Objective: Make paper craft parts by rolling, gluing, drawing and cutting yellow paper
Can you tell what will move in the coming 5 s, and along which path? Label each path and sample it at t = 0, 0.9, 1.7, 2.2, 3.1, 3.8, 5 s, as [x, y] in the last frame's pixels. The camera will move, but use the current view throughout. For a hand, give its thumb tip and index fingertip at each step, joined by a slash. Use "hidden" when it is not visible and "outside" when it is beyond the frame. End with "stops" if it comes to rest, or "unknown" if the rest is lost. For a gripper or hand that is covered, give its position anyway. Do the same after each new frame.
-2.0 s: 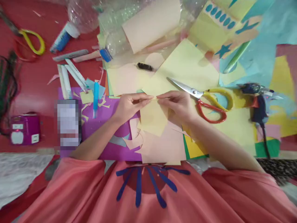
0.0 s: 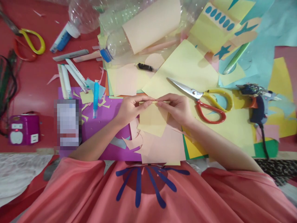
yellow paper piece: [153, 113] [154, 110] [155, 109] [154, 106] [155, 105] [156, 102] [158, 107]
left hand: [153, 101]/[156, 101] [152, 100]/[153, 100] [153, 100]/[153, 97] [153, 102]/[151, 93] [151, 100]/[153, 99] [154, 101]/[152, 97] [157, 124]/[159, 86]
right hand: [156, 104]/[155, 104] [158, 101]/[157, 104] [158, 102]/[156, 102] [159, 102]/[158, 105] [159, 101]/[158, 101] [158, 99]/[160, 95] [155, 103]/[162, 111]

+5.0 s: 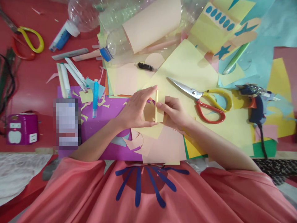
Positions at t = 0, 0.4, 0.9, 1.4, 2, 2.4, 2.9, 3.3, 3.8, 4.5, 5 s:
yellow paper piece: [157, 107] [157, 107] [156, 107] [154, 107] [153, 103] [150, 99] [150, 99] [150, 99] stops
blue hot glue gun: [257, 99] [257, 99] [257, 99] [257, 99] [257, 99] [257, 99] [260, 98] [277, 93] [203, 96] [186, 96] [185, 97]
left hand: [157, 124]/[159, 86] [155, 120]/[160, 89] [155, 121]/[159, 87] [158, 103]/[153, 106] [157, 105]/[153, 104] [155, 102]/[148, 100] [153, 102]/[148, 100] [152, 102]/[148, 100] [151, 102]/[148, 100] [149, 104]/[147, 92] [150, 105]/[148, 92]
right hand: [155, 103]/[162, 111] [151, 108]/[158, 112] [151, 106]/[162, 114] [150, 109]/[160, 116] [150, 108]/[157, 115] [163, 102]/[164, 108] [247, 110]/[255, 107] [256, 105]/[266, 106] [191, 108]/[189, 108] [175, 105]/[177, 112] [174, 105]/[178, 113]

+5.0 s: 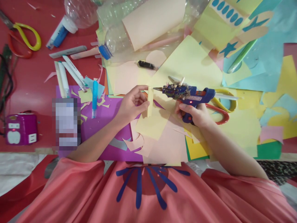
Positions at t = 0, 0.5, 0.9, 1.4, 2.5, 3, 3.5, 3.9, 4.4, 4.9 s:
yellow paper piece: [150, 102] [150, 102] [150, 101] [149, 100] [145, 94] [141, 91] [139, 88] [138, 87] [136, 86] [142, 91]
blue hot glue gun: [188, 97] [187, 98] [187, 98] [186, 99] [183, 105] [181, 106] [180, 107] [180, 107] [211, 95] [262, 95]
left hand: [151, 105]/[149, 91] [150, 105]/[150, 91] [150, 105]/[150, 90] [150, 103]/[148, 88] [147, 96]/[142, 82] [144, 92]/[138, 78] [141, 87]/[135, 75] [138, 86]/[133, 74] [137, 87]/[131, 73] [143, 91]/[135, 76]
right hand: [176, 106]/[180, 114] [175, 106]/[179, 112] [174, 105]/[180, 113] [173, 106]/[180, 114] [168, 113]/[177, 115] [168, 115]/[176, 116] [170, 116]/[172, 115] [168, 116]/[168, 113] [207, 100]/[204, 102] [256, 98]/[265, 105]

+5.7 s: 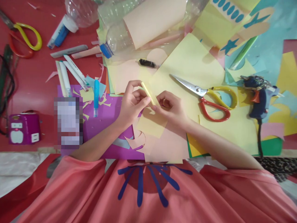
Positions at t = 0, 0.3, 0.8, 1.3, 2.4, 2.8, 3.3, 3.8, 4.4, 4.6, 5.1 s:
yellow paper piece: [148, 95] [152, 96] [155, 98] [156, 100] [159, 97] stops
left hand: [154, 98]/[143, 86] [156, 99]/[144, 93] [156, 102]/[151, 100] [157, 101]/[154, 101] [154, 100]/[152, 99] [155, 100]/[150, 100] [157, 104]/[152, 83] [153, 103]/[147, 76] [155, 103]/[145, 74] [155, 102]/[146, 75] [156, 102]/[146, 76]
right hand: [149, 106]/[157, 106] [155, 103]/[158, 105] [159, 99]/[161, 103] [157, 102]/[159, 102] [159, 99]/[159, 101] [159, 99]/[159, 101] [158, 101]/[158, 103] [160, 102]/[156, 101] stops

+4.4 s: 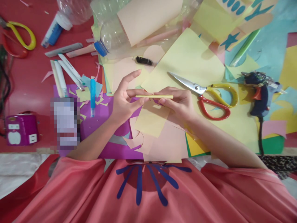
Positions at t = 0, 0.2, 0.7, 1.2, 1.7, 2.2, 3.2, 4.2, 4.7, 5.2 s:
yellow paper piece: [155, 97] [154, 97] [155, 97] [154, 96] [155, 95] [152, 97] [150, 88] [136, 79] stops
yellow paper piece: [151, 120] [151, 120] [151, 120] [151, 120] [151, 120] [151, 120] [151, 120] [150, 120] [151, 120] [151, 106]
left hand: [152, 102]/[141, 72] [152, 102]/[142, 73] [153, 101]/[143, 75] [151, 98]/[143, 77] [151, 98]/[148, 88] [152, 101]/[154, 97] [145, 89]/[140, 89] [135, 84]/[135, 74] [148, 105]/[150, 101] [148, 94]/[145, 94]
right hand: [157, 101]/[154, 101] [157, 101]/[152, 101] [157, 100]/[151, 101] [158, 100]/[148, 99] [158, 96]/[155, 98] [156, 99]/[156, 97] [164, 88]/[163, 89] [146, 115]/[153, 105] [148, 113]/[154, 105] [161, 93]/[162, 93]

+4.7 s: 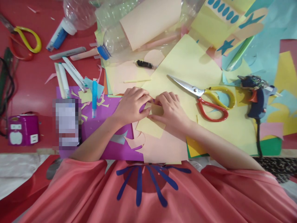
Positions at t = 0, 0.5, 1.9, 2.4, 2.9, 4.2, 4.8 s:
yellow paper piece: [151, 121] [152, 107] [153, 112] [152, 114] [153, 112] [151, 110] [154, 112]
left hand: [148, 106]/[151, 103] [148, 96]/[145, 96] [154, 101]/[154, 98] [154, 101]/[154, 102] [153, 99]/[153, 98] [150, 96]/[151, 94] [153, 99]/[155, 98]
right hand: [148, 114]/[154, 106] [161, 95]/[162, 95] [158, 100]/[154, 100] [156, 103]/[153, 102] [157, 101]/[155, 100] [159, 96]/[157, 96] [157, 101]/[155, 101]

